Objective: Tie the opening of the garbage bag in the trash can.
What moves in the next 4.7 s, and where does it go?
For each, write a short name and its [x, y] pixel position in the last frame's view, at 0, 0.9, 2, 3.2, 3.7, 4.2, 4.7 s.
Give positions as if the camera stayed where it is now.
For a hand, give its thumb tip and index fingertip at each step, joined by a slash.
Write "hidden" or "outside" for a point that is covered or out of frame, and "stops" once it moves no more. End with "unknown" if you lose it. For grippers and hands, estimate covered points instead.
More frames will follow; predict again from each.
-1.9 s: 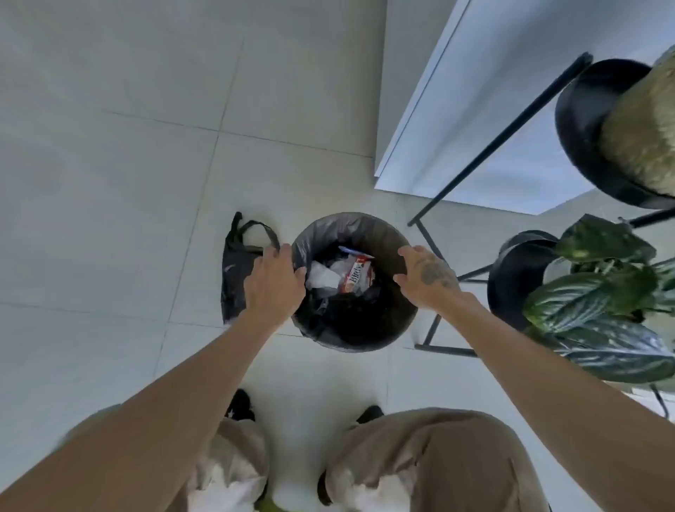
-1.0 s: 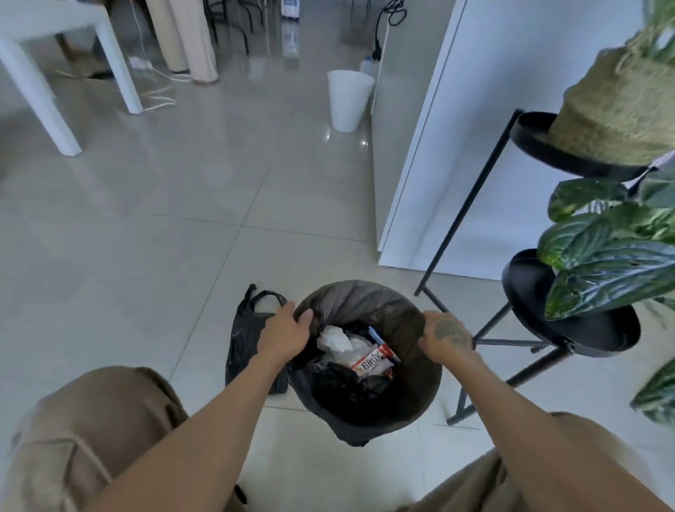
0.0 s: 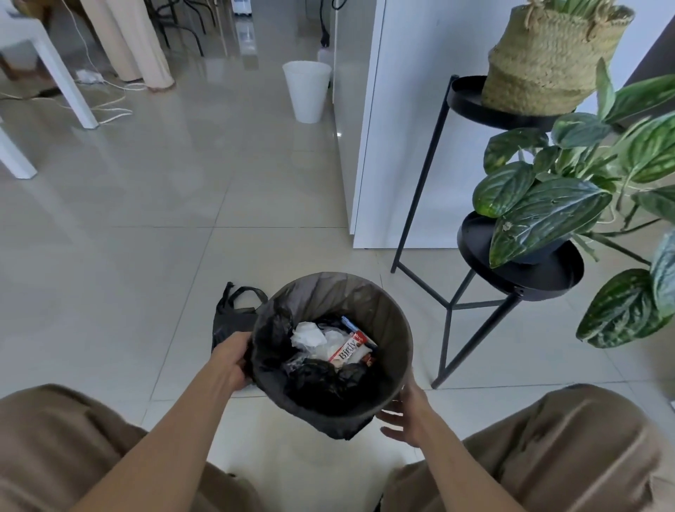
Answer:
black garbage bag filled with trash: [331, 355] [334, 350] [289, 348] [284, 360] [272, 344] [264, 350] [276, 350]
left hand: [263, 342]/[267, 345] [255, 318]/[263, 330] [214, 325]/[211, 334] [271, 250]/[289, 222] [274, 229]/[282, 222] [276, 233]/[270, 208] [254, 266]/[286, 266]
right hand: [404, 364]/[376, 395] [426, 306]/[419, 321] [345, 294]/[338, 282] [309, 243]/[297, 236] [293, 212]/[284, 206] [299, 201]/[293, 212] [315, 198]/[298, 208]

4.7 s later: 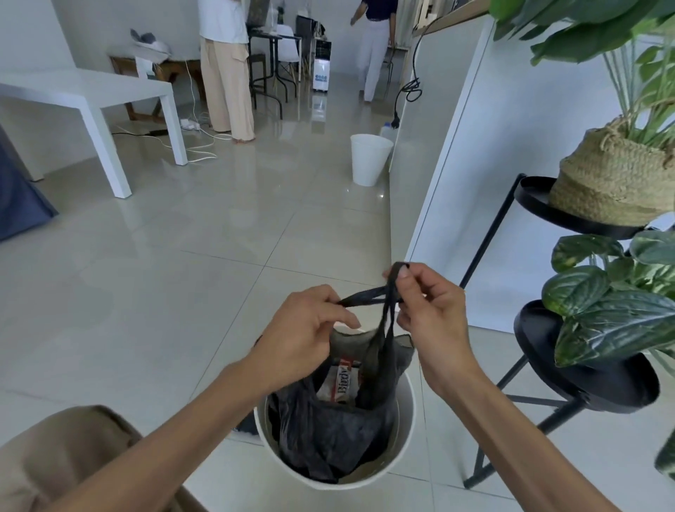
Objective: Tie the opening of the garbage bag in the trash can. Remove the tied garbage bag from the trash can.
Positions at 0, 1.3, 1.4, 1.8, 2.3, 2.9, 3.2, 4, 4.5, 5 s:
black garbage bag filled with trash: [337, 406] [345, 405] [345, 400] [343, 392] [341, 403] [361, 409] [511, 487] outside [430, 501] [430, 501]
left hand: [327, 319]/[356, 324] [313, 304]/[326, 322] [323, 290]/[337, 312] [265, 266]/[279, 293] [266, 317]/[248, 342] [360, 402]/[363, 342] [498, 483]/[466, 411] outside/[438, 478] [430, 431]/[426, 422] [286, 328]/[288, 336]
right hand: [399, 270]/[383, 277] [399, 311]/[386, 328] [410, 283]/[393, 303] [435, 280]/[433, 304] [437, 336]/[445, 356] [387, 392]/[398, 338] [549, 467]/[551, 410] outside/[484, 476] [447, 430]/[446, 410] [394, 369]/[392, 347]

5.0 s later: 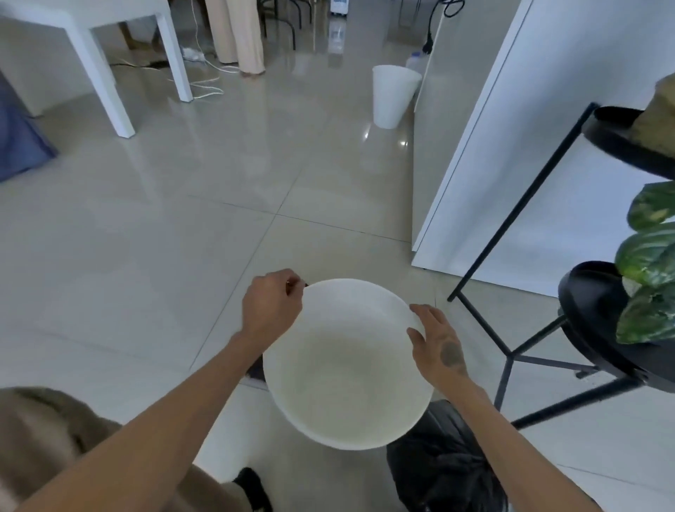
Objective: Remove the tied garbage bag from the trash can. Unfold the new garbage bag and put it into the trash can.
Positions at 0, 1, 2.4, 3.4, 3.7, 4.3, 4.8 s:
new empty black garbage bag: [257, 368] [258, 349] [359, 296] [383, 317] [364, 338] [350, 343] [345, 358]
white round trash can: [348, 364] [345, 363] [336, 391] stops
left hand: [296, 282]/[298, 291] [261, 377]/[260, 381] [317, 277]/[292, 240] [348, 369]/[334, 346] [372, 340]/[364, 308] [277, 306]/[294, 301] [242, 283]/[272, 269]
right hand: [413, 330]/[412, 306] [421, 337]/[414, 307] [360, 309]/[371, 280] [392, 288]/[397, 275] [363, 303]/[352, 295] [408, 323]/[402, 300] [410, 319]/[400, 303]

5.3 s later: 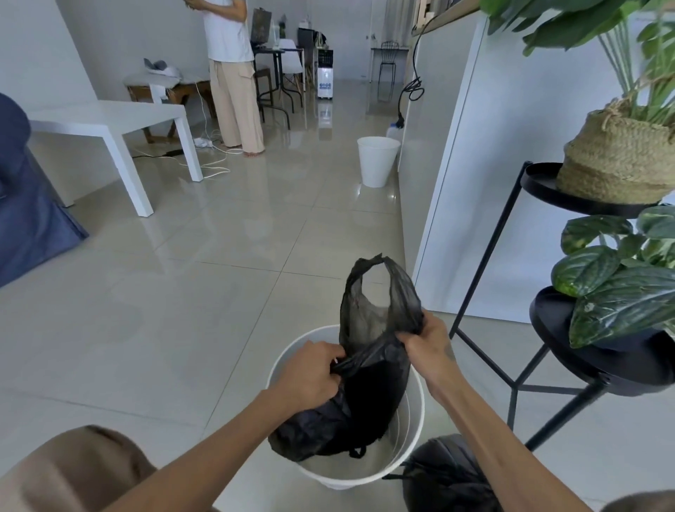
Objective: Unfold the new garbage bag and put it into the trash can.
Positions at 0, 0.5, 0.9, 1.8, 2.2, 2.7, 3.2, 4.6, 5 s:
new empty black garbage bag: [364, 380] [365, 372] [361, 366] [344, 374] [342, 379] [341, 374] [343, 379] [358, 393] [350, 391]
left hand: [331, 376]/[340, 376] [375, 383]/[364, 348] [340, 359]/[338, 309] [261, 371]/[267, 356] [270, 421]/[302, 364] [319, 414]/[306, 343] [292, 371]/[267, 375] [282, 368]/[315, 339] [329, 362]/[329, 365]
right hand: [399, 337]/[393, 310] [355, 342]/[357, 352] [361, 356]/[350, 356] [447, 356]/[447, 339] [416, 330]/[432, 304] [356, 416]/[360, 375] [431, 364]/[418, 317] [427, 361]/[437, 322] [367, 392]/[355, 362]

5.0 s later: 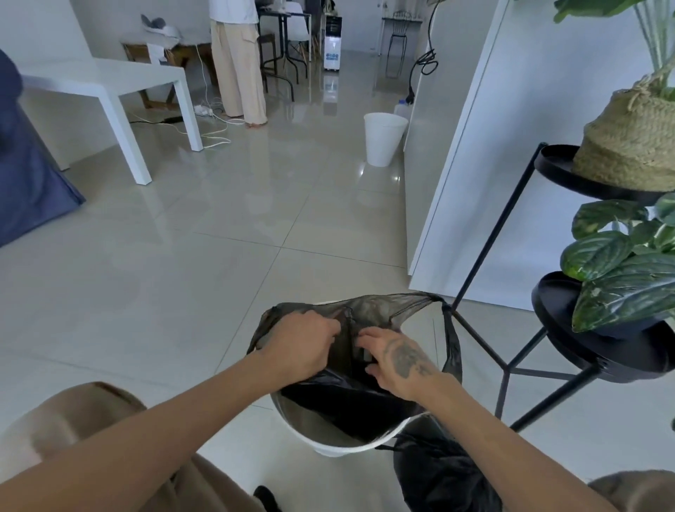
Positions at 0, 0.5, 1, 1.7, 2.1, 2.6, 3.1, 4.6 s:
new empty black garbage bag: [348, 364] [336, 363] [343, 362] [347, 357] [346, 356] [343, 364] [343, 373] [342, 377]
left hand: [329, 336]/[328, 338] [257, 385]/[303, 324] [314, 335]/[323, 325] [324, 310]/[317, 297] [302, 323]/[295, 303] [277, 391]/[290, 379] [287, 442]/[264, 422] [260, 347]/[261, 349]
right hand: [365, 366]/[354, 337] [417, 363]/[384, 317] [378, 360]/[377, 337] [366, 332]/[375, 300] [379, 333]/[383, 321] [407, 395]/[402, 385] [392, 444]/[405, 420] [434, 382]/[437, 366]

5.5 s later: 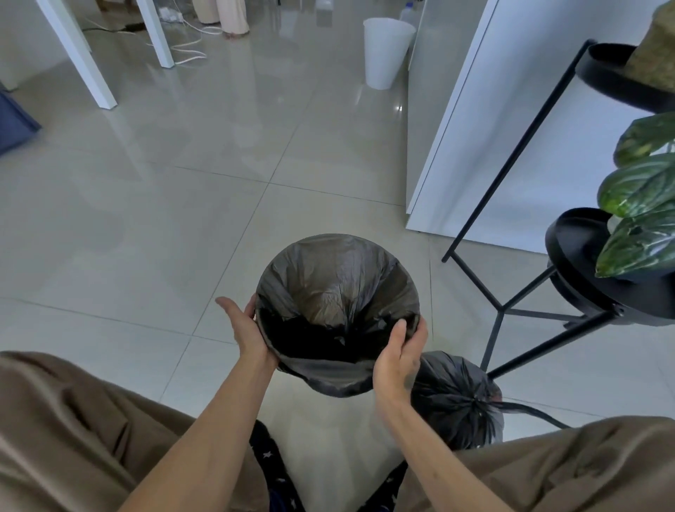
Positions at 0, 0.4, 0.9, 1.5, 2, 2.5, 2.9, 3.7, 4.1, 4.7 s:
new empty black garbage bag: [337, 314] [330, 320] [334, 321] [346, 321] [348, 320] [354, 319] [357, 317] [348, 323] [346, 317] [349, 317]
white round trash can: [337, 316] [330, 321] [334, 321] [346, 321] [348, 320] [354, 319] [357, 317] [347, 316] stops
left hand: [218, 292]/[263, 291] [203, 291]/[239, 291] [241, 279]/[258, 276] [240, 270]/[288, 273] [251, 265]/[294, 276] [287, 264]/[290, 265] [291, 267]/[280, 261] [399, 340]/[392, 338] [375, 357]/[369, 321] [335, 359]/[321, 309]
right hand: [404, 323]/[419, 313] [387, 351]/[402, 355] [383, 282]/[410, 269] [426, 281]/[406, 285] [447, 295]/[398, 300] [331, 338]/[328, 330] [342, 344]/[361, 330] [342, 295]/[321, 290] [345, 288]/[326, 279] [364, 349]/[359, 296]

